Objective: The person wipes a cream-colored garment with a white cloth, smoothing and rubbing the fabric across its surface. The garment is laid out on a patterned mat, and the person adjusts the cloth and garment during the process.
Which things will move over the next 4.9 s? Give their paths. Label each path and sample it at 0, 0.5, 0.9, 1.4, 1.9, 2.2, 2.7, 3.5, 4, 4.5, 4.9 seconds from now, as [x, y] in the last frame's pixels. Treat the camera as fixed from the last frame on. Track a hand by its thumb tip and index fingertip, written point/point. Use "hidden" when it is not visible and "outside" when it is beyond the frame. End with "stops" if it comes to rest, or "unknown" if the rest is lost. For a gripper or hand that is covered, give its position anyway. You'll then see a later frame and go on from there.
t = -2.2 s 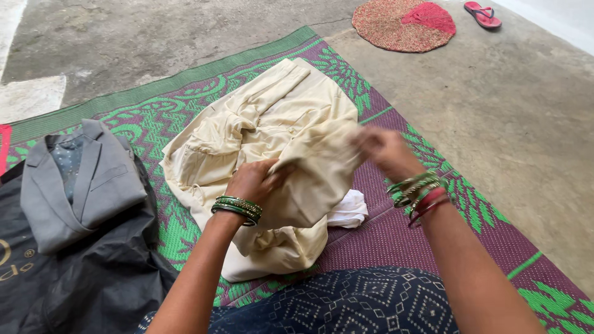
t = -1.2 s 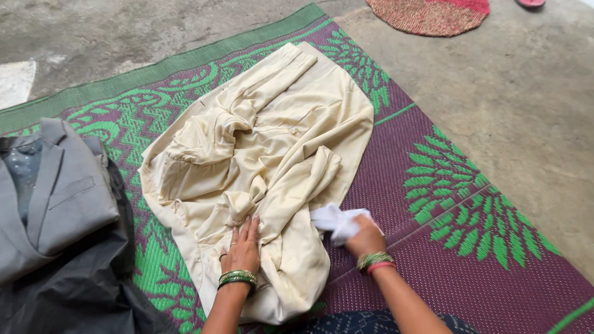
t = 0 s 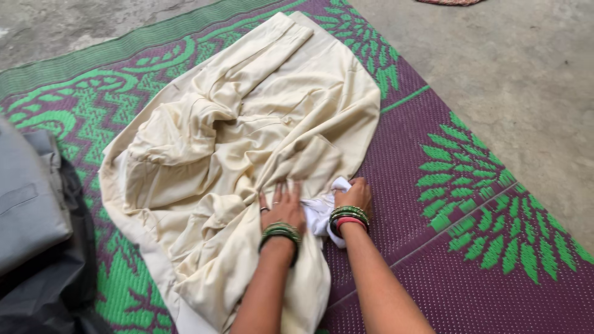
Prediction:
cream-colored jacket: [246, 172] [250, 167] [262, 167] [266, 165] [252, 161] [258, 151] [266, 145] [272, 136] [272, 139] [274, 153] [266, 157]
white wiping cloth: [322, 212] [359, 197] [449, 161] [439, 181] [409, 196] [427, 154] [419, 181] [438, 172] [432, 174] [483, 147] [462, 189]
left hand: [301, 203]/[299, 178] [282, 207]/[288, 171] [280, 209]/[290, 175] [349, 209]/[352, 194] [292, 174]/[293, 180] [307, 174]/[307, 177] [360, 192]/[348, 172] [378, 198]/[372, 169] [379, 203]/[371, 164] [333, 206]/[329, 210] [340, 218]/[348, 222]
right hand: [339, 190]/[354, 184] [388, 152]/[403, 145] [453, 131]/[475, 125] [437, 168]/[446, 157] [401, 180]/[401, 168] [420, 124]/[423, 125] [405, 157]/[422, 152] [424, 143]/[436, 130] [433, 143]/[438, 133] [474, 116]/[472, 114] [444, 159]/[450, 159]

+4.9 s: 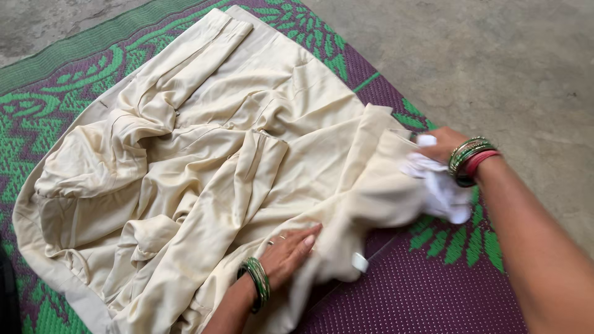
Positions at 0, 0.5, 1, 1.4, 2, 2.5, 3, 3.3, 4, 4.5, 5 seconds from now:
cream-colored jacket: [213, 176] [237, 170] [236, 168] [244, 177] [249, 177] [242, 182] [239, 183] [244, 183] [245, 177] [235, 180] [234, 176]
white wiping cloth: [439, 183] [368, 166] [328, 149] [323, 154] [333, 219] [368, 244] [279, 265] [289, 209] [144, 262] [275, 180] [127, 310]
left hand: [304, 238]/[316, 239] [270, 229]/[274, 192] [266, 241]/[260, 208] [181, 267]/[142, 229] [186, 321]/[118, 270] outside/[103, 301] [150, 251]/[128, 214] [165, 203]/[161, 214] [185, 234]/[179, 199] [169, 222]/[175, 197] [148, 239]/[153, 211]
right hand: [415, 153]/[422, 151] [345, 141]/[344, 117] [305, 112]/[310, 98] [312, 117]/[311, 107] [278, 226]/[258, 206] [365, 224]/[363, 199] [231, 236]/[237, 220] [241, 182]/[259, 179] [83, 272]/[84, 226] [272, 187]/[274, 170] outside/[80, 318]

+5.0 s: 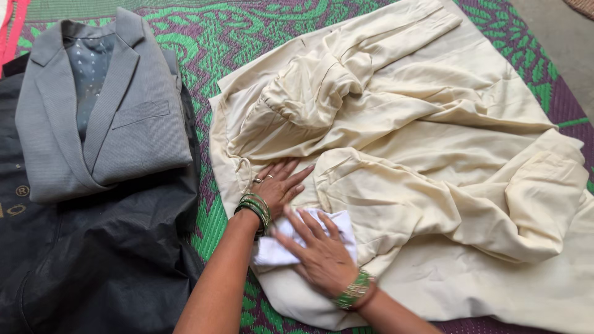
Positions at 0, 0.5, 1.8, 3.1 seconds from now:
white wiping cloth: [304, 238] [325, 197] [419, 166] [363, 174]
left hand: [303, 186]/[313, 164] [305, 189]/[309, 163] [297, 175]/[306, 158] [296, 173]/[304, 157]
right hand: [291, 259]/[275, 227] [353, 217]/[328, 190] [433, 175]/[429, 161] [380, 195]/[377, 160]

